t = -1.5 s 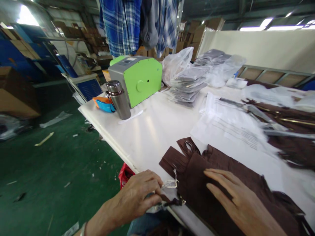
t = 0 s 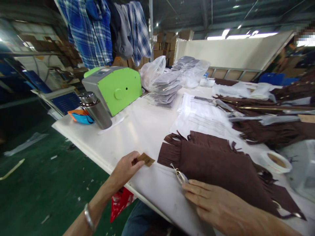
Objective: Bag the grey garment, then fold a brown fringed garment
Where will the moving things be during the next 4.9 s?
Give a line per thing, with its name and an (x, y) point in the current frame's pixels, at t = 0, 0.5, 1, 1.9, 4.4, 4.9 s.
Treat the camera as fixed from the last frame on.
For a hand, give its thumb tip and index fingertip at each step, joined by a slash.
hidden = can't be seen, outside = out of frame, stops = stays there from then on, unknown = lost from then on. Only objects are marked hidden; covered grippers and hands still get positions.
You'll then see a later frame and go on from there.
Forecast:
left hand: (144, 160)/(142, 163) (142, 195)/(141, 191) (198, 206)/(201, 193) (200, 189)/(198, 188) unknown

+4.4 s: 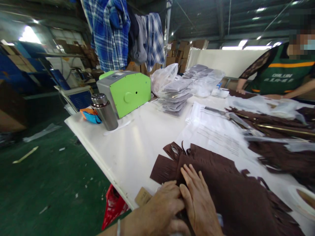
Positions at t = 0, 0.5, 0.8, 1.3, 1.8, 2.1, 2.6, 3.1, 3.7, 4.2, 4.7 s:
brown fringed garment: (224, 193) (225, 192) (242, 208) (249, 214) (248, 208) (230, 192) (242, 202) (242, 203) (241, 204) (234, 194) (226, 191)
right hand: (179, 190)/(179, 170) (178, 185)/(180, 169) (205, 181)/(198, 168) (220, 178)/(209, 166) (196, 181)/(189, 168) (180, 178)/(183, 165) (185, 178)/(187, 168) (199, 176)/(193, 169) (204, 156)/(203, 156) (200, 150)/(203, 154) (199, 150)/(201, 149)

